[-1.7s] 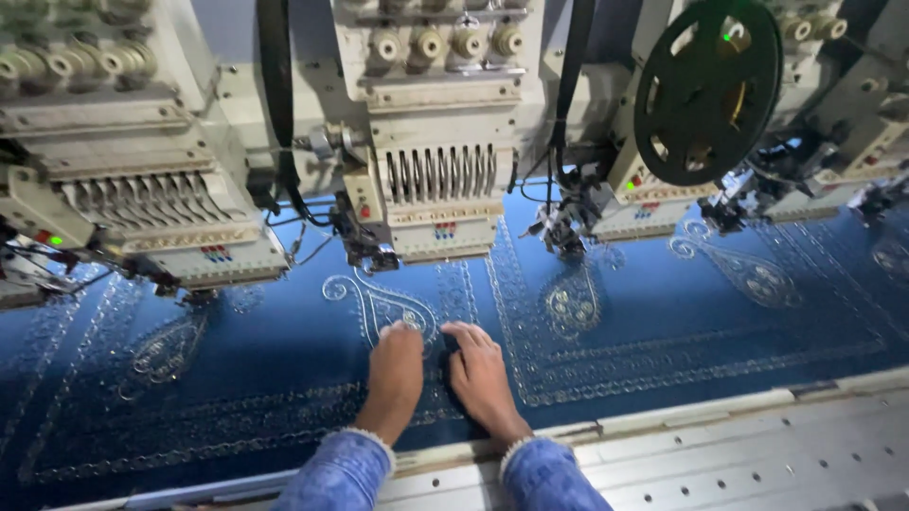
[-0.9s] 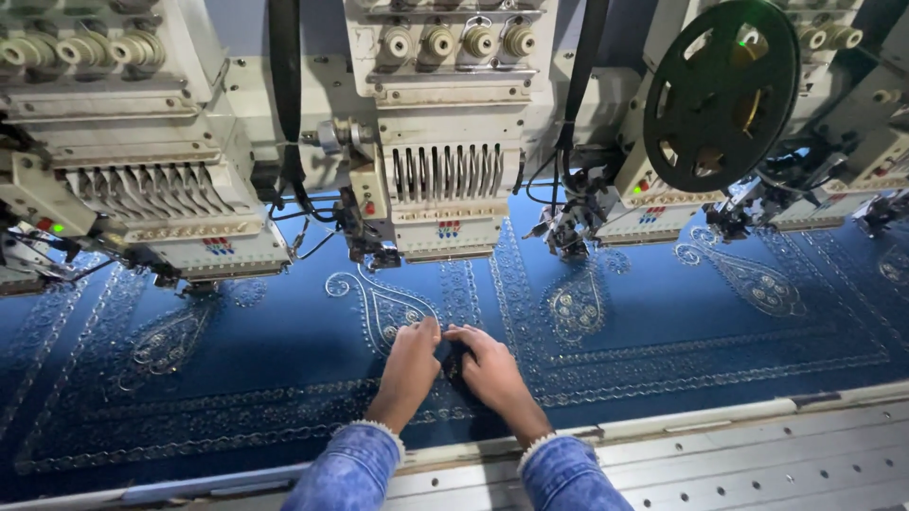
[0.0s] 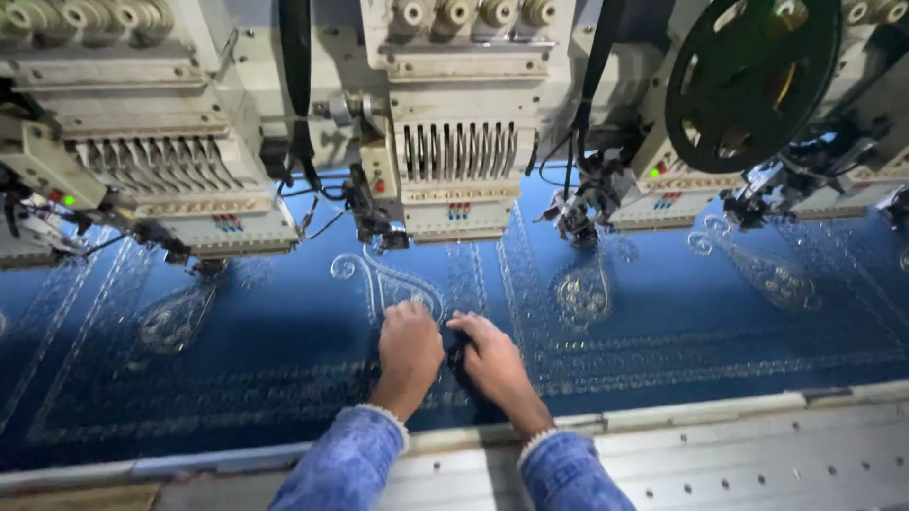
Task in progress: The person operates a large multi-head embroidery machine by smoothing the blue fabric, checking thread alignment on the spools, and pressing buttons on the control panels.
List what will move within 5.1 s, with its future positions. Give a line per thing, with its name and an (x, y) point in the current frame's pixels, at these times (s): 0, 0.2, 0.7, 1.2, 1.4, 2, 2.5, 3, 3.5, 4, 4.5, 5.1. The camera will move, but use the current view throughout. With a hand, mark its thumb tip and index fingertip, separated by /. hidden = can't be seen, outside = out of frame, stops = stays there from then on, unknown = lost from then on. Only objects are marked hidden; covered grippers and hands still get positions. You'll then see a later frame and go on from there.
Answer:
left hand: (431, 337)/(420, 323) (437, 326)/(430, 321) (421, 354)/(417, 341) (275, 400)/(283, 400) (266, 391)/(274, 387) (263, 397)/(269, 369) (267, 393)/(267, 366) (268, 392)/(274, 371) (295, 345)/(303, 332) (353, 304)/(351, 302) (338, 310)/(338, 311) (392, 310)/(391, 308)
right hand: (474, 352)/(447, 331) (470, 358)/(444, 332) (462, 385)/(446, 335) (392, 392)/(397, 354) (355, 364)/(362, 351) (383, 304)/(386, 314) (366, 296)/(385, 312) (391, 303)/(394, 303) (371, 306)/(387, 312) (394, 291)/(392, 306) (414, 319)/(429, 305) (415, 338)/(438, 308)

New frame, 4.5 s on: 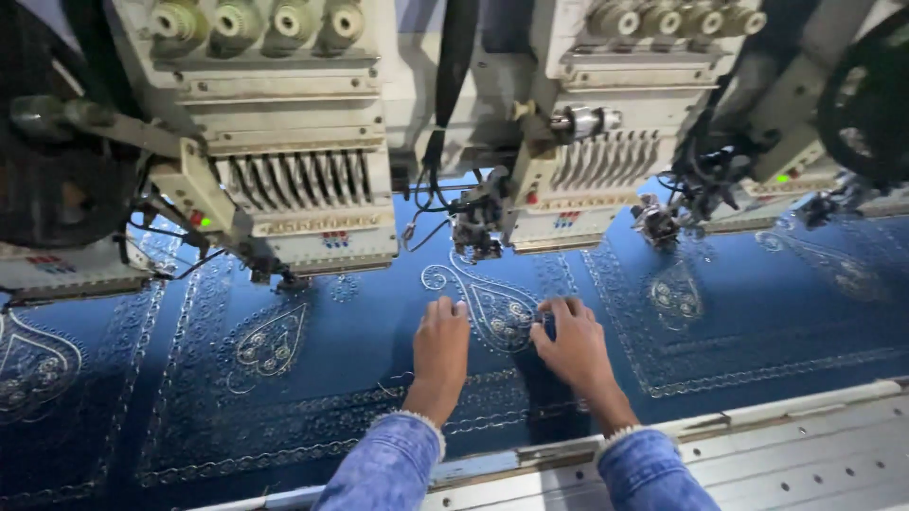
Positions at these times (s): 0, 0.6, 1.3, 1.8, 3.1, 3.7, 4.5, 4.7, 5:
left hand: (460, 318)/(459, 320) (499, 315)/(497, 313) (527, 359)/(513, 319) (499, 435)/(480, 417) unknown
right hand: (531, 324)/(540, 309) (535, 343)/(549, 311) (535, 343)/(559, 309) (518, 451)/(528, 413) unknown

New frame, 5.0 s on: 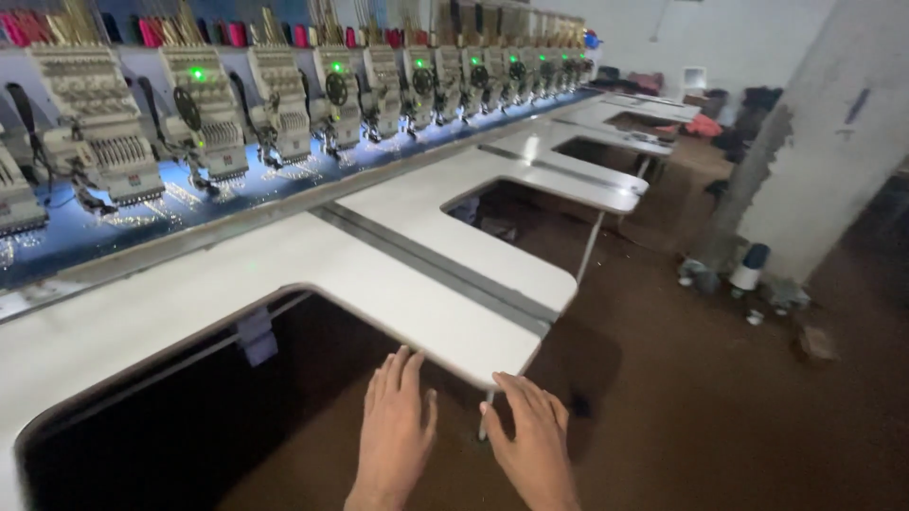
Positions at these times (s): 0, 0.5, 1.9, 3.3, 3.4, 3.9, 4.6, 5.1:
left hand: (431, 394)/(421, 355) (481, 363)/(466, 332) (404, 202)/(392, 192) (264, 155)/(265, 152) (260, 155)/(262, 152) (255, 144)/(258, 143) (269, 144)/(272, 149) (266, 141)/(270, 139)
right hand: (487, 407)/(495, 378) (522, 368)/(526, 343) (419, 195)/(416, 186) (278, 146)/(280, 148) (274, 148)/(276, 150) (273, 136)/(279, 137) (271, 149)/(268, 151) (273, 133)/(270, 136)

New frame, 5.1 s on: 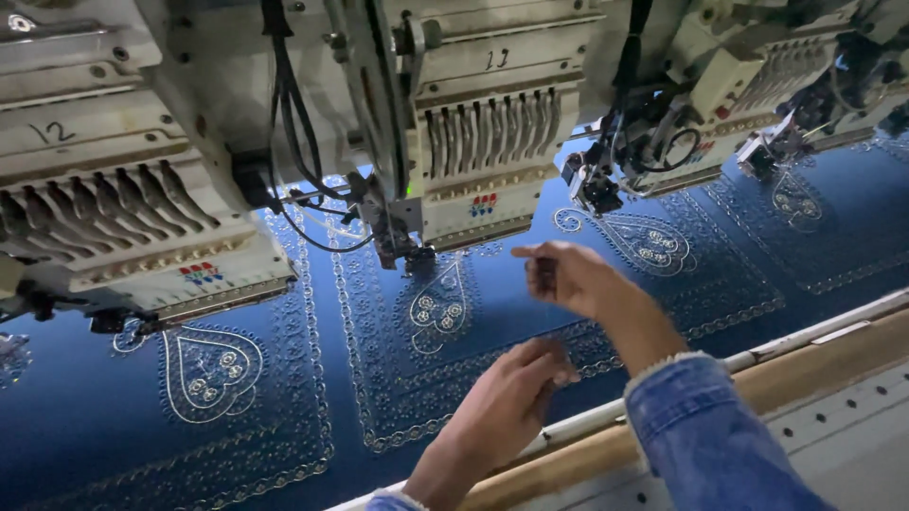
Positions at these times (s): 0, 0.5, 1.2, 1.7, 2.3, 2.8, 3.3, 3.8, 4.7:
thin white thread: (514, 251) (519, 233) (447, 293) (452, 290) (455, 297) (470, 278) hidden hidden hidden
left hand: (545, 382)/(571, 376) (516, 346)/(527, 359) (430, 270)/(430, 262) (437, 263)/(433, 256) (440, 280)/(437, 280) (498, 386)/(502, 377) (460, 359)/(462, 354) (388, 388)/(400, 386) (362, 403)/(357, 417)
right hand: (531, 250)/(513, 254) (519, 232)/(526, 238) (471, 304)/(463, 308) (475, 315)/(466, 306) (476, 313)/(469, 312) (468, 277)/(468, 292) (451, 243)/(466, 263) (454, 304)/(438, 299) (444, 292)/(452, 294)

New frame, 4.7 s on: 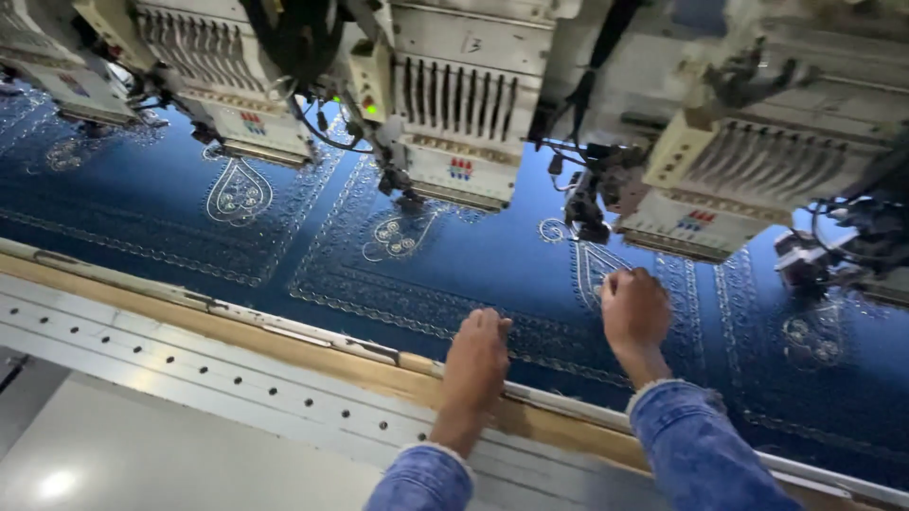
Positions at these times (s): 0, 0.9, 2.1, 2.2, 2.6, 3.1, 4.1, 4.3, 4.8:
left hand: (506, 328)/(495, 336) (415, 301)/(419, 317) (303, 224)/(319, 238) (311, 235)/(319, 240) (322, 227)/(328, 225) (352, 277)/(360, 281) stops
right hand: (606, 280)/(611, 285) (457, 331)/(484, 302) (355, 310)/(385, 282) (354, 311)/(382, 280) (358, 315)/(377, 287) (393, 246)/(402, 245) (408, 268)/(396, 257) (401, 273)/(388, 265) (382, 275)/(379, 270)

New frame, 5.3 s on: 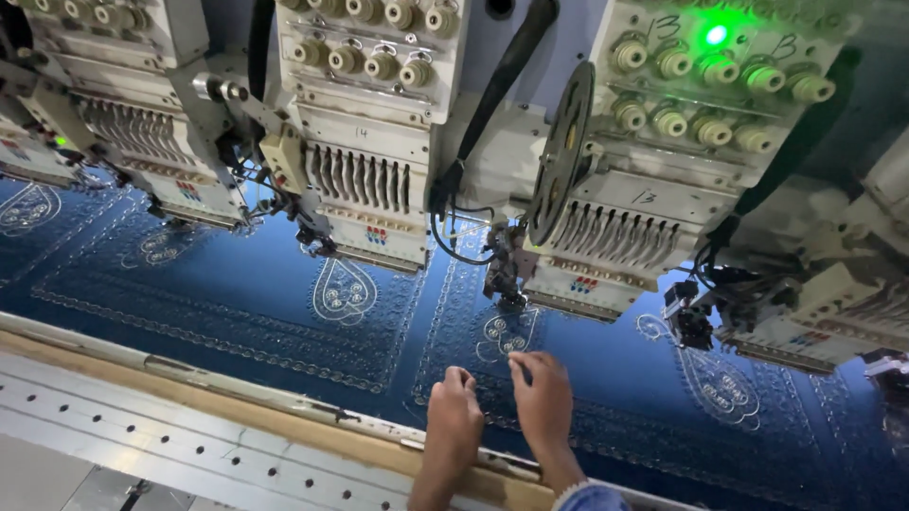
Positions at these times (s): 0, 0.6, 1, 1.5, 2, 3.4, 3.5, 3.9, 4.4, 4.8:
left hand: (470, 383)/(475, 385) (471, 385)/(476, 390) (477, 389)/(481, 390) (474, 384)/(477, 387) (484, 359)/(484, 359) (448, 376)/(457, 370) (435, 395)/(455, 375) (416, 422)/(435, 412) (462, 402)/(467, 406) (455, 432)/(464, 439)
right hand: (513, 363)/(512, 353) (497, 335)/(498, 337) (515, 352)/(504, 344) (513, 371)/(504, 359) (524, 370)/(522, 372) (520, 378)/(518, 382) (518, 378)/(517, 383) (507, 386)/(506, 389) (457, 446)/(451, 444) (482, 433)/(477, 448)

